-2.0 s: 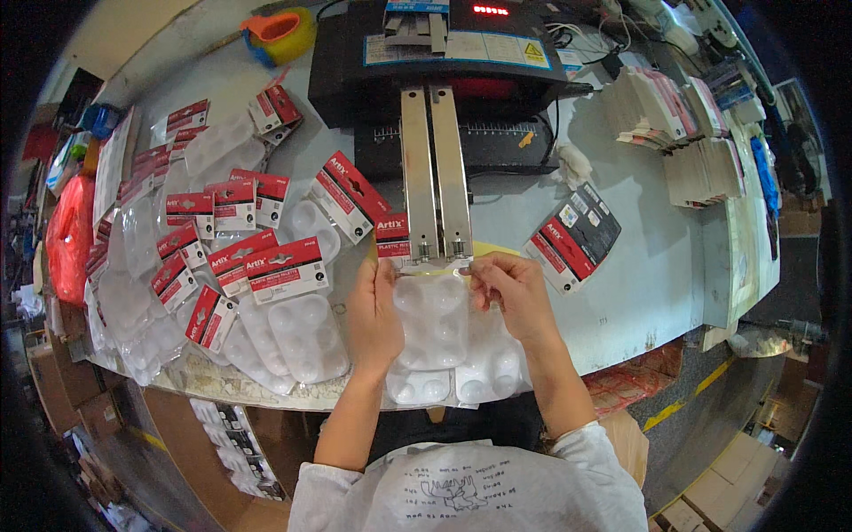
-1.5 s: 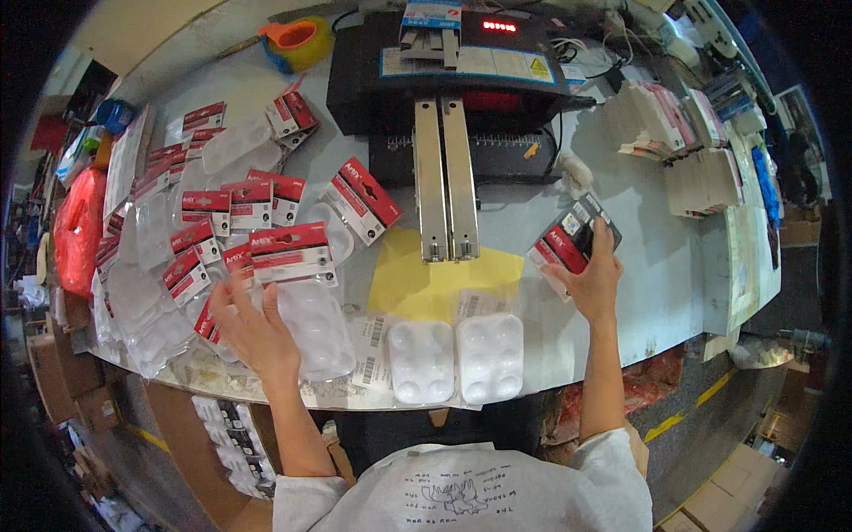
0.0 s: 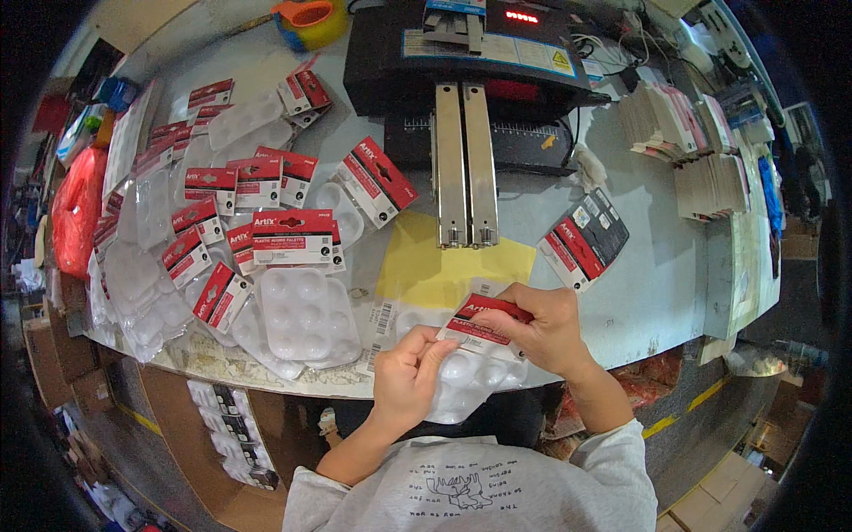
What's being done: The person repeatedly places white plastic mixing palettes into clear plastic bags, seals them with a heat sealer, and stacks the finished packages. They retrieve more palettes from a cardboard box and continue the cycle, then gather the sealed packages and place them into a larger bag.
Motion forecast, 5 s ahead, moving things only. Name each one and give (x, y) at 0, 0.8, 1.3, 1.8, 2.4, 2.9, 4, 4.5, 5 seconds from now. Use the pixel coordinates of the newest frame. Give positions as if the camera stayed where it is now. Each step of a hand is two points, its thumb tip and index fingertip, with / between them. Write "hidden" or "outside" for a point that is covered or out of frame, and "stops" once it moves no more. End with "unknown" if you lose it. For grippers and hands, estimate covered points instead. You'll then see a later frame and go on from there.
bagged white palette: (462, 379) (456, 352) (455, 301) (371, 303) stops
bagged white palette: hidden hidden (433, 373) (433, 350) (469, 383) (464, 387) (455, 365) (455, 302) (306, 311)
red Artix header card: (487, 326) (463, 283) (450, 223) (365, 230) stops
red Artix header card: (583, 239) (583, 239) (583, 239) (582, 235) (502, 316) (489, 333) (456, 294) (441, 227) (281, 236)
left hand: (450, 340)/(447, 340) (408, 302)/(415, 304) (404, 256)/(408, 262) (402, 316)/(381, 305) (444, 343)/(453, 337) (452, 347)/(447, 354) (401, 319)/(410, 332) (406, 253)/(413, 266) (378, 288)/(343, 272)
right hand: (478, 324)/(493, 308) (499, 309)/(496, 327) (499, 253)/(491, 266) (555, 253)/(598, 212) (508, 321)/(507, 287) (485, 339)/(497, 324) (501, 324)/(496, 335) (496, 251)/(486, 263) (550, 256)/(601, 207)

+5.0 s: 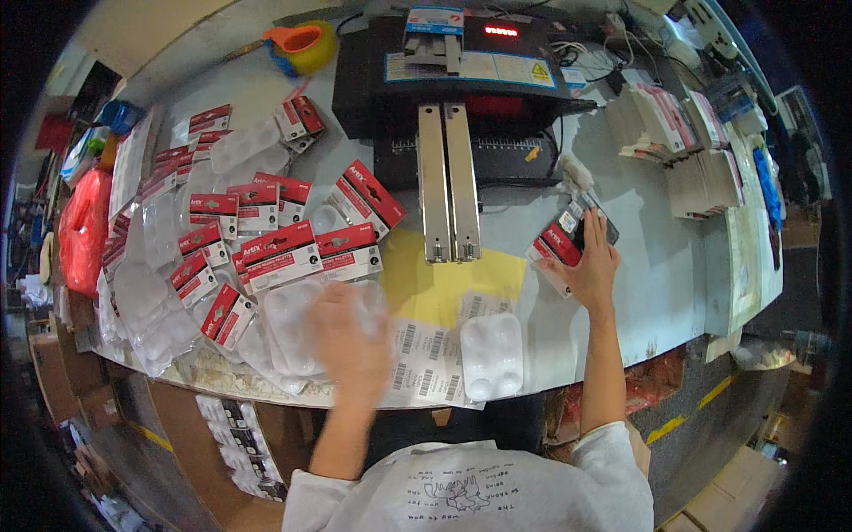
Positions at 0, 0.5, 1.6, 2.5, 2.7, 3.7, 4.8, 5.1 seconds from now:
bagged white palette: (491, 355) (466, 367) (444, 374) (332, 324) (369, 354) stops
bagged white palette: hidden (505, 365) (505, 365) (505, 365) (505, 365) (461, 390) (441, 377) (444, 333)
red Artix header card: (572, 243) (561, 274) (445, 306) (298, 253) (376, 283) stops
red Artix header card: hidden (581, 234) (581, 234) (565, 244) (567, 241) (488, 334) (445, 308) (431, 255)
barcode label sheet: (426, 362) (426, 362) (426, 362) (426, 362) (435, 361) hidden (460, 371) (460, 371)
left hand: (374, 303)/(340, 289) (437, 328)/(436, 329) (399, 332)/(408, 336) (297, 289)/(273, 275) (454, 326)/(432, 312) (450, 350)/(447, 352) (399, 329)/(407, 333) (398, 277)/(403, 295)
right hand: (543, 264)/(591, 213) (541, 287)/(557, 261) (495, 333)/(491, 338) (533, 261)/(583, 217) (532, 264)/(574, 222) (476, 351)/(488, 325) (494, 337)/(489, 343) (487, 278)/(480, 289)

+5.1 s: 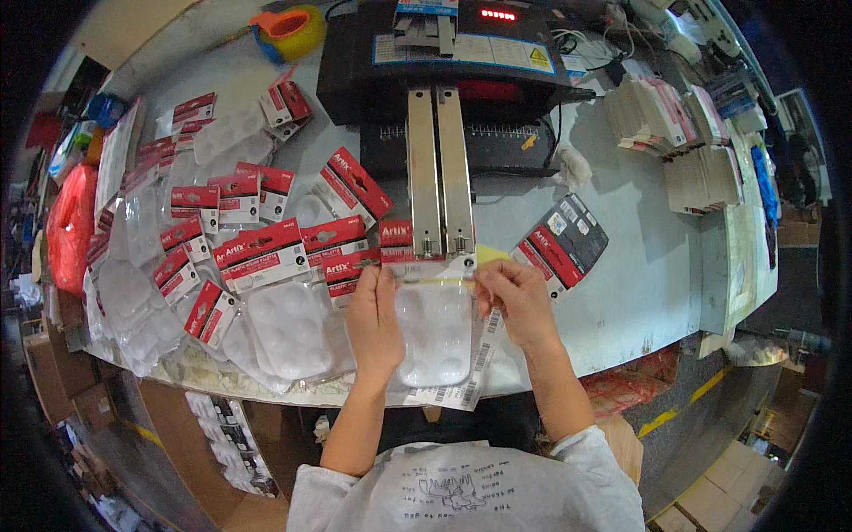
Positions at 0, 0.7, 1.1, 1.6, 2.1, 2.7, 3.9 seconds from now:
bagged white palette: (341, 339) (341, 339) (332, 367) hidden hidden hidden hidden
bagged white palette: (434, 332) (293, 368) (265, 369) hidden hidden hidden hidden
red Artix header card: (349, 277) (349, 277) (328, 280) hidden hidden hidden hidden
red Artix header card: (421, 249) (277, 295) (239, 289) hidden hidden hidden hidden
stack of packaged palettes: hidden hidden hidden (305, 290) (320, 360) (355, 361) (257, 330)
left hand: (386, 271)/(391, 290) (335, 328)/(273, 300) (305, 318)/(223, 291) (303, 331)/(282, 284) (335, 410)/(309, 371) (345, 408)/(293, 372) (216, 325)/(202, 317)
right hand: (480, 273)/(472, 284) (438, 310)/(445, 291) (356, 307)/(384, 279) (341, 303)/(381, 259) (360, 384)/(375, 340) (414, 418)/(419, 342) (265, 382)/(259, 330)

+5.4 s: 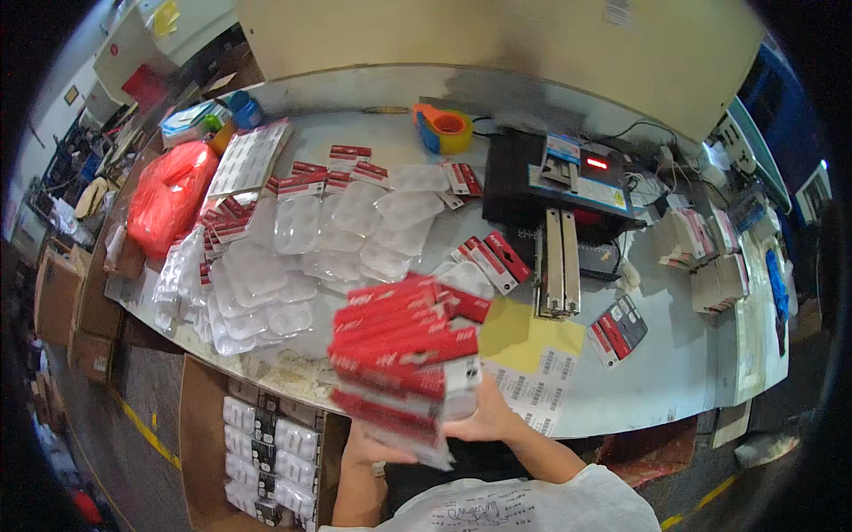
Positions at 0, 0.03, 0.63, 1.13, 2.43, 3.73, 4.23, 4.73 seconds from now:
stack of packaged palettes: (403, 372) (402, 377) (415, 388) (461, 368) (447, 400) (384, 373) (376, 378) (369, 388)
left hand: (408, 459)/(391, 384) (407, 461)/(394, 388) (424, 466)/(410, 400) (455, 445)/(409, 358) unknown
right hand: (431, 424)/(436, 359) (431, 428)/(436, 361) (458, 472)/(478, 353) (498, 449)/(484, 346) (470, 438)/(479, 350) (413, 447)/(424, 366) (393, 460)/(390, 439) (383, 472)/(399, 420)

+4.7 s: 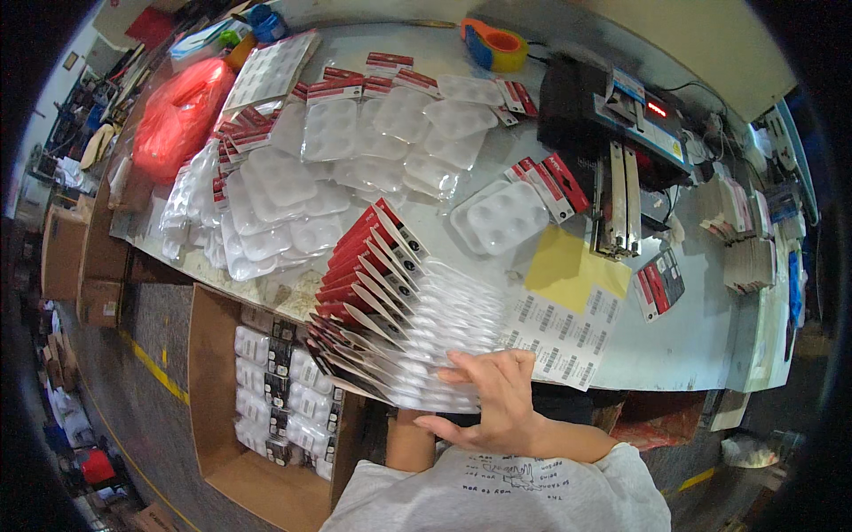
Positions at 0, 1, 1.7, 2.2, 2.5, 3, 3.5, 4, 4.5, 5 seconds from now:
stack of packaged palettes: (410, 317) (412, 354) (414, 345) (373, 310) (376, 301) (395, 220) (387, 177) (383, 193) (339, 220) (491, 401)
large clear plastic bag: hidden hidden hidden hidden hidden (465, 92) (455, 108) (441, 97) (524, 214) (478, 292)
packaged white palette with red header: (483, 93) (483, 93) (483, 93) (483, 93) (480, 94) (429, 138) (443, 126) stops
left hand: (432, 395)/(436, 324) (430, 406)/(433, 335) (427, 401)/(426, 331) (403, 367)/(393, 309) (424, 295)/(405, 253) (440, 260)/(417, 223) (449, 251)/(422, 217) (451, 254)/(421, 220) (416, 286)/(387, 232) (465, 456)/(472, 389)
right hand: (425, 418)/(454, 357) (435, 425)/(474, 339) (469, 324)/(480, 312) (406, 265)/(415, 261) (449, 102)/(474, 78) (412, 166)/(420, 147) (453, 95)/(448, 84) (464, 80)/(461, 79) (567, 231)/(567, 227) (482, 338)/(471, 324)

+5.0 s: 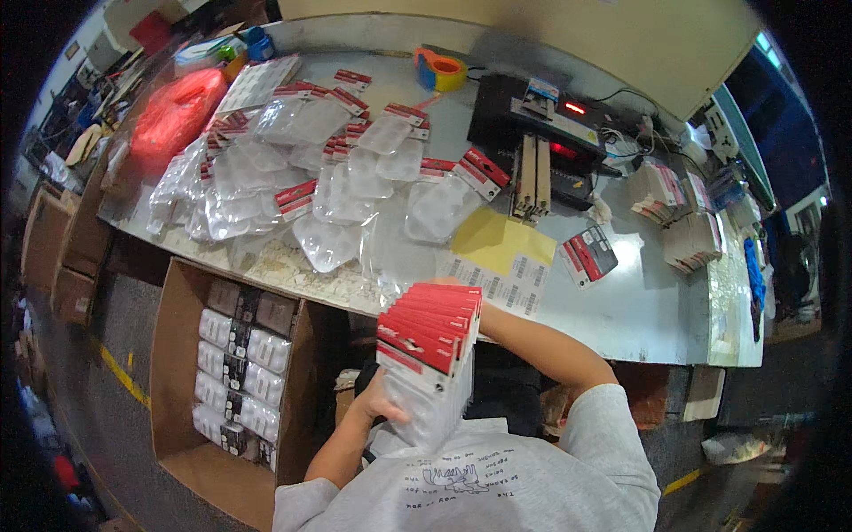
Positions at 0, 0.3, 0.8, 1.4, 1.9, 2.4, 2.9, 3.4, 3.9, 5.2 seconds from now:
stack of packaged palettes: (429, 362) (420, 368) (442, 362) (448, 359) (449, 365) (425, 355) (419, 351) (410, 362) (405, 366) (445, 371)
large clear plastic bag: (413, 259) (421, 261) (426, 249) (431, 246) (426, 248) (434, 267) (409, 256) (410, 268) (409, 287) (454, 356)
left hand: (405, 417)/(411, 353) (407, 416)/(400, 348) (427, 420)/(400, 339) (430, 423)/(386, 328) (432, 421)/(402, 350) (438, 410)/(391, 342) (435, 391)/(364, 334) (419, 393)/(379, 346) (411, 390)/(367, 347) (439, 432)/(406, 380)
right hand: (418, 303)/(409, 293) (452, 295)/(458, 288) (456, 304)/(456, 302) (446, 308)/(451, 311) (450, 293)/(454, 294) (437, 339)/(435, 328) (414, 333)/(410, 318) (445, 363)/(436, 349) (453, 370)/(456, 365) (445, 396)/(437, 364)

